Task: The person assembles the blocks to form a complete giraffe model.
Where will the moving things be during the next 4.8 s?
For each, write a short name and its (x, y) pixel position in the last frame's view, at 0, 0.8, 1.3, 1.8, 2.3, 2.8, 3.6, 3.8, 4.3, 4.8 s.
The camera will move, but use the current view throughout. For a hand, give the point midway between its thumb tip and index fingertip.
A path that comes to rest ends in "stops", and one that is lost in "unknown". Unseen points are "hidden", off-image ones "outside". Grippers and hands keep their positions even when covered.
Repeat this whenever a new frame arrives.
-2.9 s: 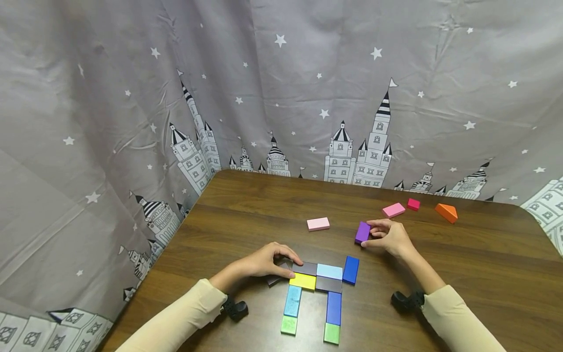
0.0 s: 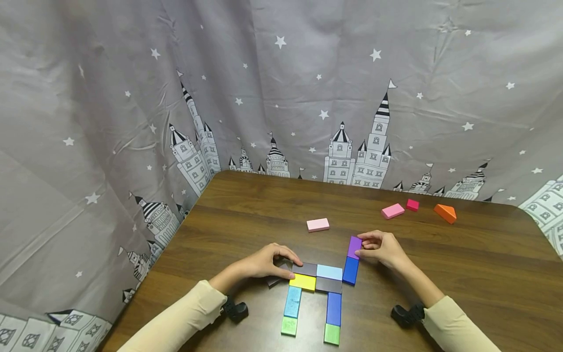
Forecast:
right hand: (346, 244) (347, 240) (341, 225) (322, 221) (311, 222) (308, 225) (307, 226) (307, 225) (307, 227) (306, 221)

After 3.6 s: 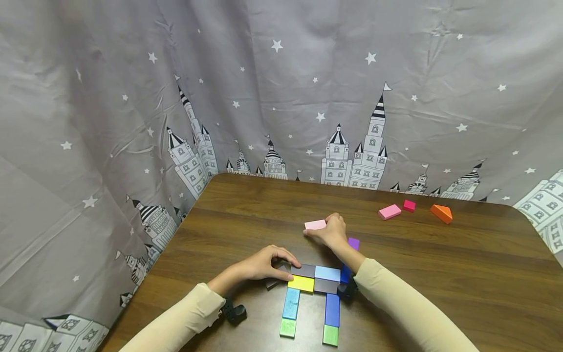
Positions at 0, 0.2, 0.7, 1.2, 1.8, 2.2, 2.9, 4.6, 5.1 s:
pale pink rectangular block: (315, 226) (315, 225) (315, 225) (315, 225) (315, 226) (314, 226) (318, 225) (355, 224) (354, 224)
right hand: (305, 227) (304, 227) (304, 228) (304, 223) (306, 227) (309, 229) (313, 230) (349, 231) (349, 229)

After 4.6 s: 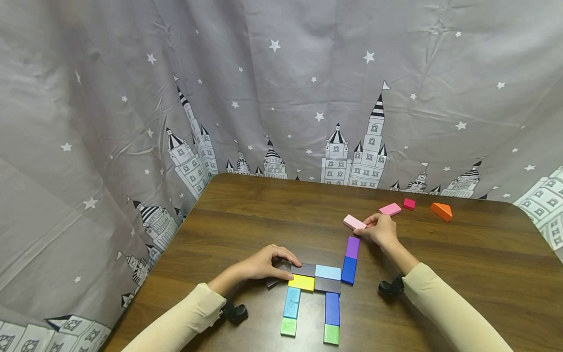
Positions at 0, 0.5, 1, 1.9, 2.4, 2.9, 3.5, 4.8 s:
right hand: (349, 230) (349, 228) (347, 224) (344, 219) (347, 223) stops

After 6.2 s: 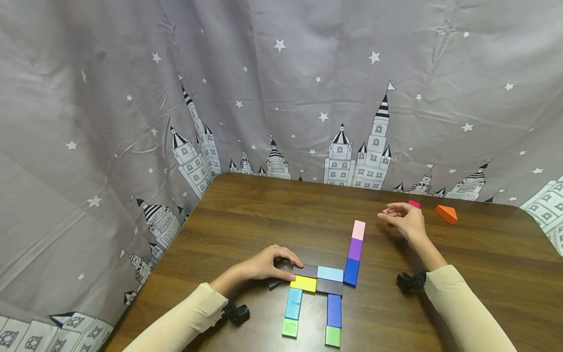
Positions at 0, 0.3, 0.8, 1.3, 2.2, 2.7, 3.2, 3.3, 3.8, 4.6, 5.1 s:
bright pink rectangular block: (391, 211) (391, 211) (391, 211) (394, 211) (394, 211) (389, 208) (379, 207) (377, 208) (369, 209) stops
right hand: (373, 211) (381, 210) (386, 210) (384, 213) (384, 213) (380, 210) (370, 209) (368, 210) (360, 210) stops

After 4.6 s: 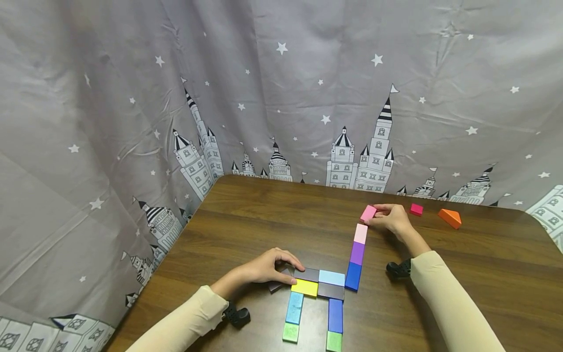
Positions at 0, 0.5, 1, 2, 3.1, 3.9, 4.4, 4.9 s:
right hand: (359, 213) (360, 212) (357, 214) (364, 209) (407, 207) (407, 210) stops

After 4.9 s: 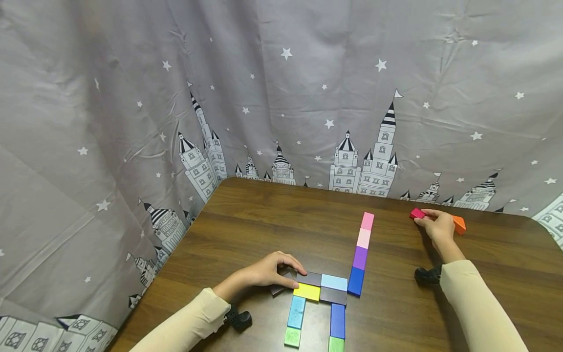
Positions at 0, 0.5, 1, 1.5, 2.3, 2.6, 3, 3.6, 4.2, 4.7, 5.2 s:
small magenta square block: (418, 213) (406, 208) (388, 207) (378, 208) (376, 209) (374, 209) stops
right hand: (407, 216) (395, 210) (378, 208) (369, 209) (368, 207) (367, 207) (364, 207) (363, 207) (369, 203) (390, 201) (426, 206)

